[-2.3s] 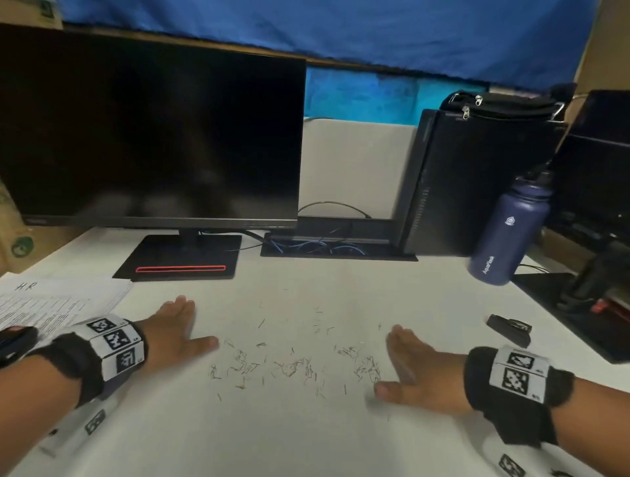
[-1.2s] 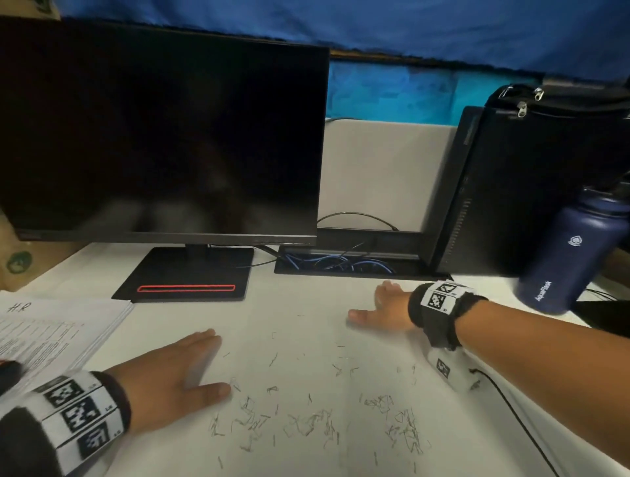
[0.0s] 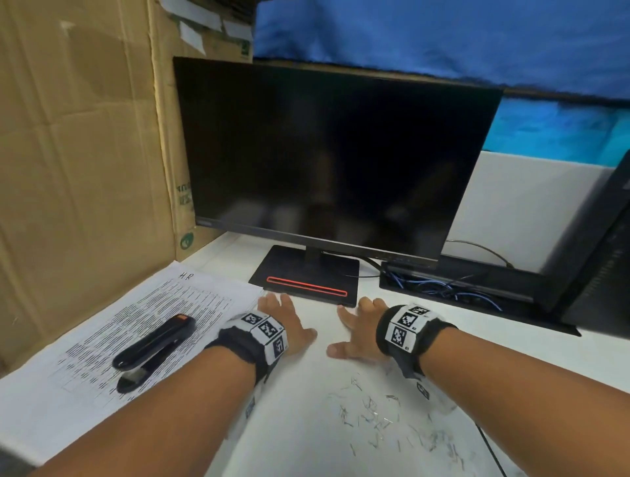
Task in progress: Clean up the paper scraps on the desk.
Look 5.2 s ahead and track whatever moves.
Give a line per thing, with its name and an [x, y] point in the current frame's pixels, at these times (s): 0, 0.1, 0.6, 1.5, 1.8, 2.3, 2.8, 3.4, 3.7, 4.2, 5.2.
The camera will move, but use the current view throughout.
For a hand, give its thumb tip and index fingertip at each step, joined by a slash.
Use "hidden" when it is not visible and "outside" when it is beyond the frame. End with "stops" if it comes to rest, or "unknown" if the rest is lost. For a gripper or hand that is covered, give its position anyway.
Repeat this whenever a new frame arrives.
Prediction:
pile of small staple-like scraps: [389, 423] [389, 423] [374, 418] [425, 428] [418, 426] [407, 422] [442, 433] [438, 435] [440, 441] [445, 449] [445, 449]
left hand: [312, 329]/[281, 292] [309, 324]/[278, 291] [345, 403]/[339, 374] [411, 452]/[402, 401] [406, 410]/[408, 383] [364, 421]/[377, 405] [402, 433]/[404, 436] [408, 424]/[406, 425] [401, 415]/[408, 416] [367, 352]/[365, 347] outside
right hand: [322, 347]/[340, 305] [325, 347]/[340, 305] [360, 399]/[356, 358] [482, 471]/[492, 440] [466, 453]/[478, 431] [472, 467]/[465, 404] outside/[516, 476] [486, 450]/[490, 457] [497, 455]/[495, 451] [592, 416]/[604, 421] outside

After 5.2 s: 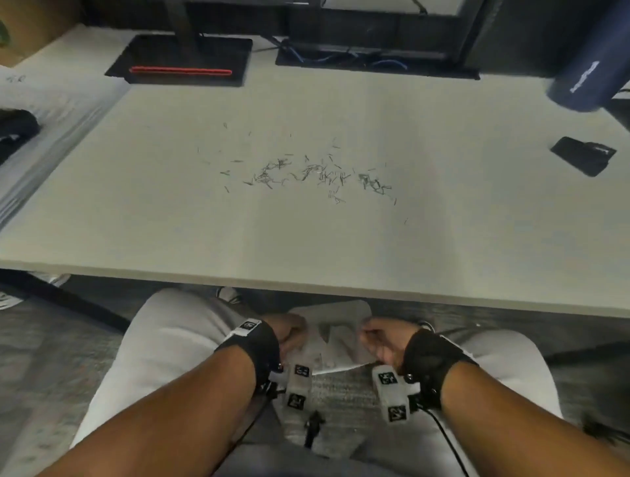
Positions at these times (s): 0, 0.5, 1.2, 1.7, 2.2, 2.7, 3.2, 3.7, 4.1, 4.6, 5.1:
pile of small staple-like scraps: [317, 175] [317, 175] [317, 175] [317, 175] [317, 175] [317, 175] [317, 180] [308, 181] [319, 181] [327, 183] [335, 185]

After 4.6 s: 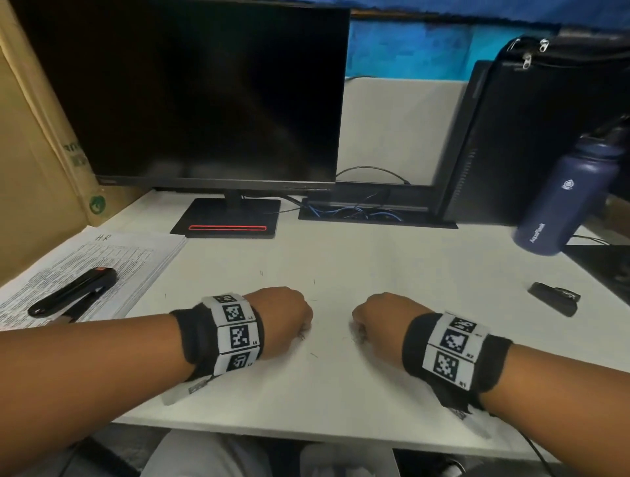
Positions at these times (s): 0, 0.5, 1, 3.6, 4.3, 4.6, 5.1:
left hand: [291, 325]/[303, 331] [280, 303]/[283, 306] [246, 258]/[247, 257] [324, 467]/[330, 465] [210, 303]/[213, 286] [221, 313]/[197, 307] [258, 283]/[229, 247]
right hand: [372, 331]/[366, 335] [381, 306]/[375, 307] [449, 279]/[449, 281] [375, 468]/[376, 468] [469, 430]/[440, 389] [446, 365]/[439, 336] [411, 327]/[414, 295]

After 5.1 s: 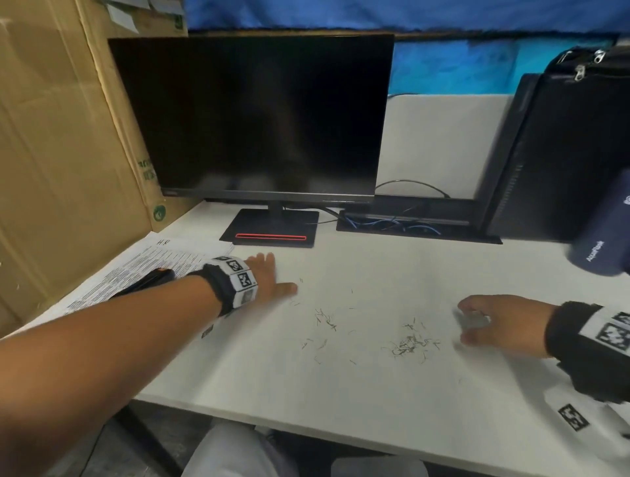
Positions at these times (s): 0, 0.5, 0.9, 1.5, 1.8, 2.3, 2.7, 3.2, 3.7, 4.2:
pile of small staple-like scraps: [379, 338] [397, 346] [388, 346] [374, 346] [367, 346] [368, 350] [366, 356] [360, 356] [386, 363] [386, 363]
left hand: [299, 289]/[272, 254] [344, 328]/[340, 289] [331, 363]/[345, 323] [337, 362]/[330, 321] [292, 342]/[281, 338] [313, 335]/[317, 342] [330, 344]/[340, 352] [321, 326]/[332, 329] [288, 263]/[276, 258] outside
right hand: [452, 341]/[455, 310] [403, 349]/[405, 308] [381, 363]/[373, 312] [403, 401]/[394, 333] [431, 365]/[444, 349] [414, 346]/[413, 339] [399, 355]/[385, 360] [398, 344]/[398, 339] [456, 310]/[473, 308] outside

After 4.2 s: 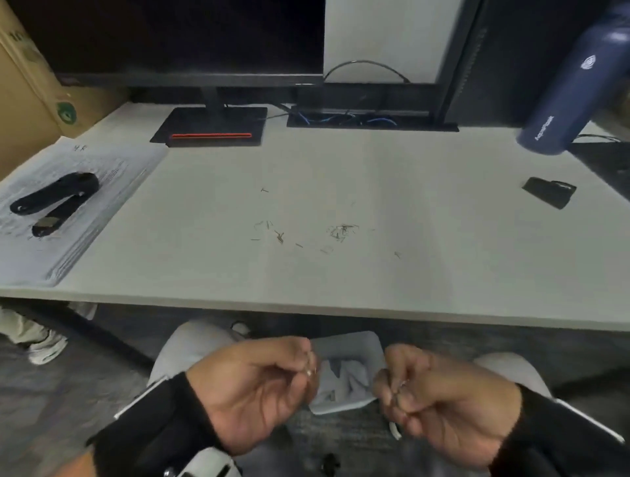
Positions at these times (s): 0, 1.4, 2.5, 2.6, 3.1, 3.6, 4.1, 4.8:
pile of small staple-like scraps: [317, 234] [317, 234] [317, 234] [317, 234] [304, 232] [323, 244] [324, 245] [328, 249]
left hand: [310, 371]/[299, 351] [319, 333]/[320, 333] [299, 233]/[276, 189] [303, 261]/[288, 209] [252, 242]/[219, 197] [329, 275]/[321, 212] [244, 235]/[239, 247] [284, 253]/[286, 259]
right hand: [400, 417]/[403, 385] [356, 344]/[351, 345] [366, 328]/[392, 247] [369, 319]/[389, 244] [349, 227]/[392, 194] [322, 262]/[318, 204] [385, 247]/[392, 232] [355, 253]/[354, 252]

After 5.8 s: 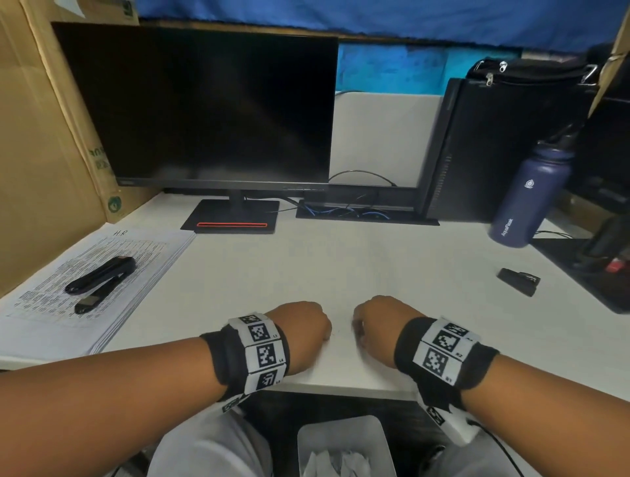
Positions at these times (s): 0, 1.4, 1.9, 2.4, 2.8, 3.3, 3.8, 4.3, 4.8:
pile of small staple-like scraps: [336, 334] [336, 334] [336, 334] [336, 334] [336, 334] [307, 329] [303, 328] [304, 324] [308, 422]
left hand: [302, 335]/[314, 341] [327, 443]/[312, 428] [337, 458]/[330, 461] [332, 426]/[334, 435] [342, 382]/[371, 402] [344, 377]/[381, 382] [326, 371]/[360, 377] [299, 364]/[337, 376] [294, 373]/[332, 386]
right hand: [368, 331]/[365, 334] outside/[382, 475] unknown

